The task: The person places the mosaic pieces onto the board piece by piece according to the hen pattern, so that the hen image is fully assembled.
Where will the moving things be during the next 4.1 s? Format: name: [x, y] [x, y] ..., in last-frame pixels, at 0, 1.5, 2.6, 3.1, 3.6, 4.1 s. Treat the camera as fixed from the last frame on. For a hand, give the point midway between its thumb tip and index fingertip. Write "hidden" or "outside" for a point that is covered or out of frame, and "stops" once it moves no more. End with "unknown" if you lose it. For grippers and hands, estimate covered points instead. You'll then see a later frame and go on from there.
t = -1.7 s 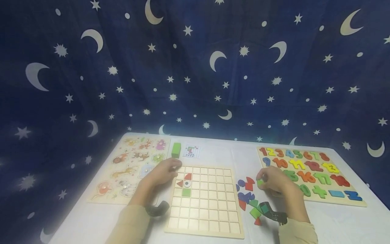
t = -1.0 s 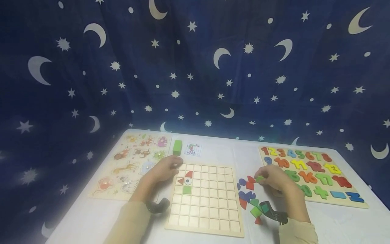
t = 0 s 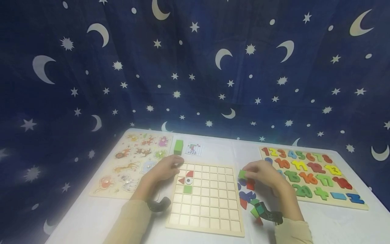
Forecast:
light green square tile: [243, 174] [195, 186] [187, 199] stops
right hand: [245, 177] [199, 186] [192, 198] [193, 202] stops

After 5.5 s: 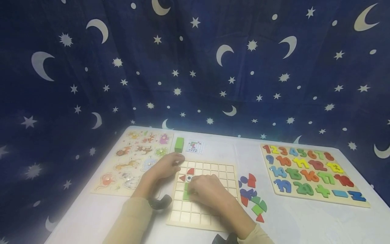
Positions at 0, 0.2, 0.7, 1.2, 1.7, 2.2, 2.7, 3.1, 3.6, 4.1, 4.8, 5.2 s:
green quarter-circle tile: [263, 205] [263, 205] [263, 205] [263, 205] [264, 206] [264, 206] [259, 199] [221, 192] [194, 192] [190, 198] [187, 206] [186, 205]
right hand: [191, 198] [196, 190] [245, 196] [261, 210] [265, 210] [264, 211] [262, 204] [219, 195] [191, 195] [189, 201] [186, 205] [185, 207]

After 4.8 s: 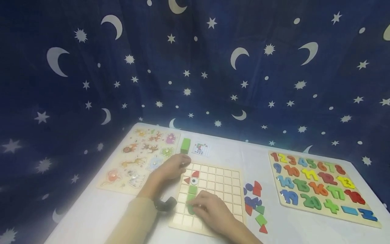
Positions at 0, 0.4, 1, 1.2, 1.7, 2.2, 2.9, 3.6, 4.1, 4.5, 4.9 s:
light green square tile: [261, 220] [261, 220] [261, 220] [261, 220] [261, 220] [261, 220] [261, 220] [259, 210] [258, 206] [258, 199] [258, 197]
right hand: [190, 208] [189, 210] [189, 210] [189, 210] [189, 211] [191, 210] [241, 191] [251, 194] [258, 206] [259, 202] [260, 200]

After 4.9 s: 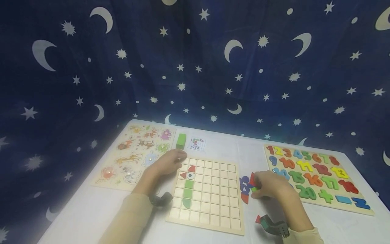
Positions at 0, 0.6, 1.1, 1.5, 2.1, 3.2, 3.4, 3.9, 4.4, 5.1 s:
light green square tile: [254, 190] [245, 188] [236, 185] [230, 183] [202, 198] [195, 205] stops
right hand: [256, 193] [257, 192] [253, 186] [231, 182] [204, 197] [197, 205] [196, 205] [197, 205] [233, 184] [258, 186]

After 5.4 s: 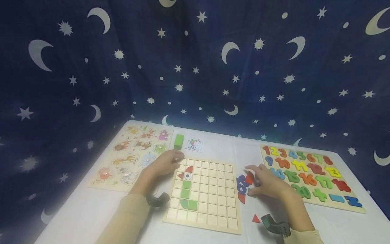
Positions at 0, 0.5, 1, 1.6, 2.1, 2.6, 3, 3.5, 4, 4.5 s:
green quarter-circle tile: hidden [252, 193] [251, 192] [252, 194] [231, 189] [204, 204] stops
right hand: [249, 184] [252, 195] [253, 196] [255, 196] [233, 189] [207, 204] [206, 207] stops

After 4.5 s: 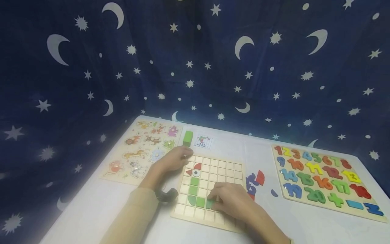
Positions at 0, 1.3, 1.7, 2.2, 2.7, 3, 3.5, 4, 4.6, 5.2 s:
red triangle tile: [265, 221] [265, 221] [265, 221] [263, 217] [258, 212] [231, 207] [199, 211] stops
right hand: [211, 205] [222, 200] [259, 217] [264, 219] [258, 214] [231, 209] [199, 213] stops

